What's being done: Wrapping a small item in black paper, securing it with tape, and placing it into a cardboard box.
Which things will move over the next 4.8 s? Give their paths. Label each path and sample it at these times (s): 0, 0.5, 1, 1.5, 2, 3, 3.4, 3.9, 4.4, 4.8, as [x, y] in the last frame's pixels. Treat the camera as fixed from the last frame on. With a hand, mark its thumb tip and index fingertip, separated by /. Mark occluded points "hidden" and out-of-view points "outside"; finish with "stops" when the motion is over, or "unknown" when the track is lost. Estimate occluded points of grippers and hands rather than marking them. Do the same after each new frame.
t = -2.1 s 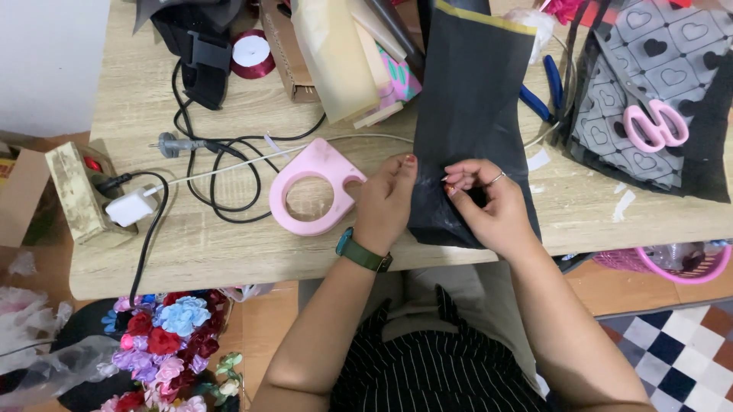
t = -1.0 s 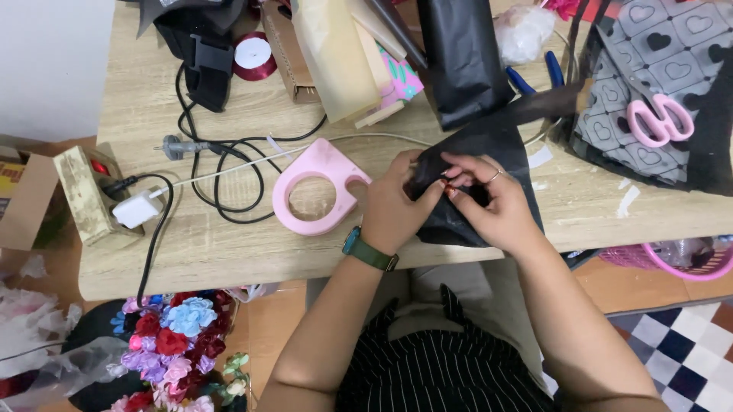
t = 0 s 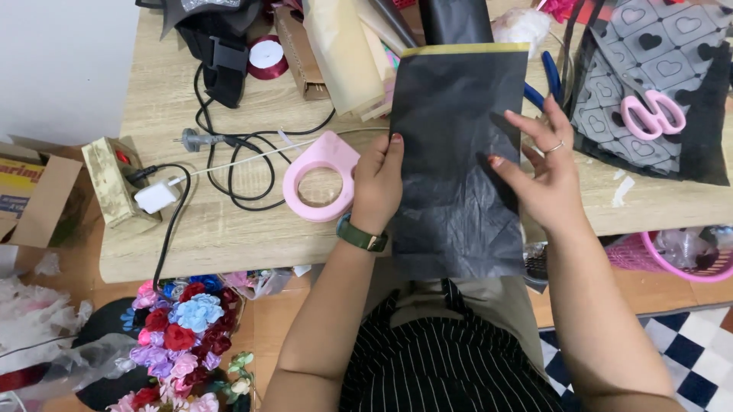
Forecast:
black paper sheet with gold edge: [458, 160] [478, 143] [466, 128] [475, 125] [472, 119] [461, 113] [460, 112] [468, 119] [468, 134] [464, 125]
left hand: [394, 138]/[405, 145] [439, 172]/[427, 162] [444, 181]/[418, 151] [428, 175]/[420, 165] [405, 164]/[409, 162] [424, 161]/[412, 150] [414, 157]/[410, 148] [403, 155]/[412, 154] [425, 170]/[420, 153] [440, 193]/[428, 164]
right hand: [493, 162]/[511, 116] [518, 143]/[527, 110] [497, 152]/[533, 100] [505, 151]/[534, 104] [503, 153]/[529, 108] [502, 169]/[551, 106] [508, 166]/[554, 105] [521, 146]/[558, 107] [525, 147]/[555, 111] [528, 146]/[567, 112]

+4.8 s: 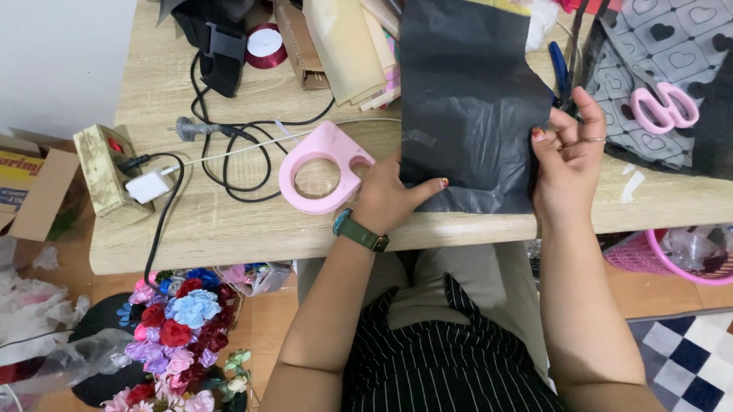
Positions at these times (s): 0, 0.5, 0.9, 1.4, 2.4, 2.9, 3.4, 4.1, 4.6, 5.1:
black paper sheet with gold edge: [470, 109] [452, 167] [467, 169] [462, 169] [484, 73] [458, 87] [460, 92] [468, 88] [481, 65] [489, 55]
left hand: [443, 179]/[430, 150] [422, 148]/[396, 114] [432, 165]/[385, 91] [427, 171]/[405, 101] [438, 56]/[406, 15] [401, 41]/[369, 19] [410, 51]/[385, 2] [411, 63]/[388, 3] [434, 71]/[393, 2] [432, 89]/[417, 32]
right hand: [536, 131]/[579, 95] [494, 194]/[502, 126] [494, 165]/[525, 99] [486, 174]/[518, 102] [526, 41]/outside [511, 73]/[524, 11] [525, 53]/[528, 24] [519, 55]/[524, 21] [535, 41]/[539, 51] [552, 31]/[555, 43]

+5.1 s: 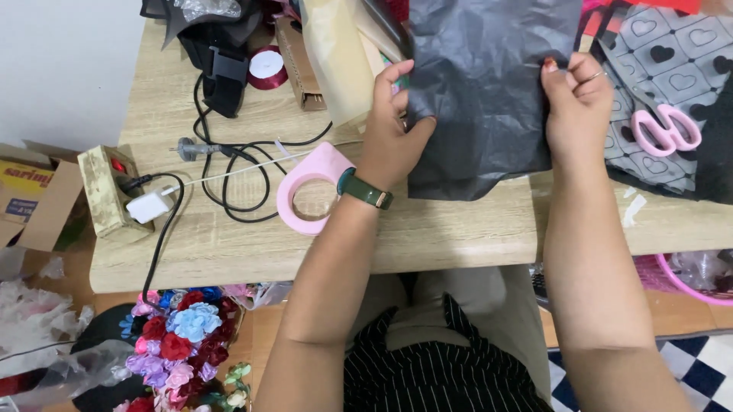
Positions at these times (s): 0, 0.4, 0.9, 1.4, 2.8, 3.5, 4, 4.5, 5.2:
black paper sheet with gold edge: [487, 86] [467, 83] [498, 98] [475, 88] [467, 89] [436, 90] [476, 113] [490, 105] [570, 123]
left hand: [430, 119]/[415, 65] [404, 107]/[426, 98] [446, 125]/[470, 117] [489, 166]/[483, 103] [494, 158]/[473, 111] [418, 99]/[406, 79] [437, 108]/[437, 91] [441, 119]/[417, 65] [518, 126]/[544, 83]
right hand: [549, 62]/[553, 74] [528, 79]/[535, 65] [570, 80]/[574, 50] [516, 114]/[505, 77] [482, 113]/[489, 114] [478, 118]/[476, 126] [512, 94]/[536, 37] [531, 92]/[586, 16] [644, 129]/[717, 132]

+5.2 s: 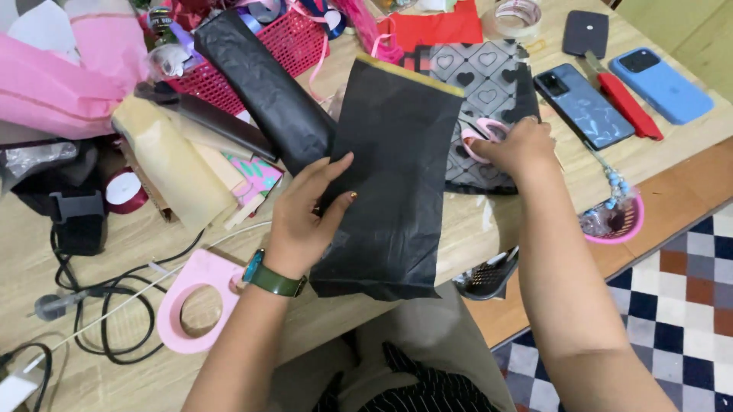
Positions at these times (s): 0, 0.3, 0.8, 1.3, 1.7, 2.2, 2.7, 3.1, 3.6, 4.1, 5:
black paper sheet with gold edge: [387, 177] [388, 142] [440, 80] [495, 115] [475, 184] [471, 181] [436, 149] hidden hidden hidden hidden
pink-handled scissors: [479, 133] [476, 123] [529, 79] [719, 37] [496, 97] [492, 111] [488, 112] [440, 122] stops
translucent heart-patterned sheet: [487, 103] [483, 103] [527, 70] [650, 71] [483, 99] [485, 108] [484, 111] [464, 109] stops
red rose bouquet in black wrap: [258, 80] [258, 80] [258, 80] [258, 80] [258, 80] [258, 80] [258, 80] [258, 80] [245, 92] [162, 124] [245, 176]
left hand: [348, 193]/[349, 154] [346, 160]/[341, 116] [386, 81]/[365, 33] [464, 127]/[454, 78] [446, 112]/[437, 82] [441, 150]/[436, 88] [451, 179]/[431, 135] [400, 175]/[394, 124] [264, 168]/[205, 137] [232, 164]/[167, 139] [260, 168]/[231, 148]
right hand: [471, 147]/[526, 132] [470, 142]/[520, 123] [524, 98]/[536, 64] outside [509, 113]/[516, 99] [508, 121]/[515, 112] [506, 118]/[520, 104] [447, 121]/[477, 74] [276, 149]/[294, 90] [271, 191]/[247, 109] [281, 181]/[257, 120]

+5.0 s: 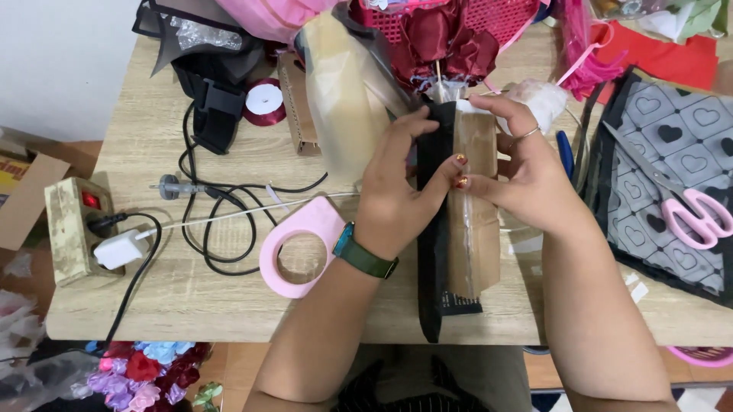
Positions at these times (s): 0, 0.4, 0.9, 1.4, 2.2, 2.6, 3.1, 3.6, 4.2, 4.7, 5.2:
red rose bouquet in black wrap: [456, 172] [462, 175] [460, 181] [452, 197] [462, 209] [457, 213] [456, 218] [457, 219] [461, 222] [463, 228] [462, 230]
left hand: [457, 161]/[437, 127] [454, 159]/[443, 130] [454, 157]/[442, 142] [456, 163]/[445, 144] [452, 160]/[451, 163] [460, 169]/[455, 168] [467, 169]/[458, 171] [467, 169]/[450, 154] [467, 170]/[453, 159] [478, 180]/[466, 141] [465, 165]/[464, 151]
right hand: [459, 179]/[472, 104] [461, 187]/[475, 109] [467, 186]/[473, 112] [470, 187]/[468, 117] [472, 156]/[470, 133] [490, 155]/[477, 140] [486, 163]/[476, 151] [488, 163]/[478, 150] [500, 159]/[483, 156] [486, 156]/[479, 153] [487, 154]/[476, 160]

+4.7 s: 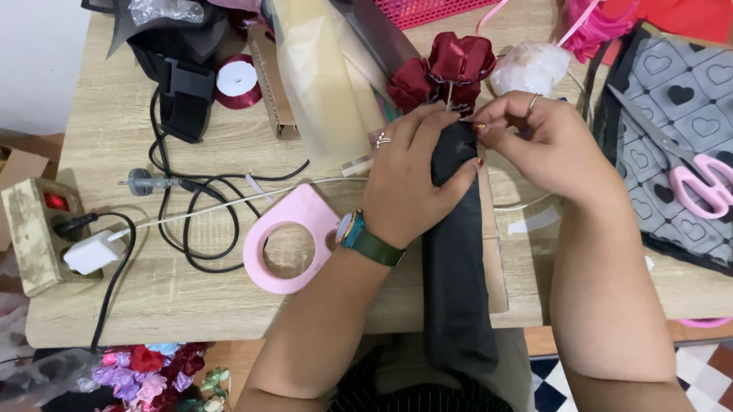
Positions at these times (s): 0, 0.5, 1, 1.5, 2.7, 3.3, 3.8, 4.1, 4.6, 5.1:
red rose bouquet in black wrap: [458, 212] [458, 214] [456, 213] [454, 222] [466, 226] [461, 226] [450, 226] stops
left hand: [474, 159]/[458, 116] [459, 142]/[458, 127] [446, 132]/[452, 129] [462, 144]/[455, 141] [472, 139]/[466, 143] [469, 138]/[458, 141] [452, 134]/[453, 133] stops
right hand: [482, 131]/[473, 127] [483, 129]/[471, 136] [476, 155]/[473, 139] [492, 157]/[480, 151] [501, 155]/[486, 155] [479, 150]/[482, 154] [472, 158]/[472, 156] [474, 156]/[471, 147] [485, 152]/[472, 152] [473, 156]/[470, 162]

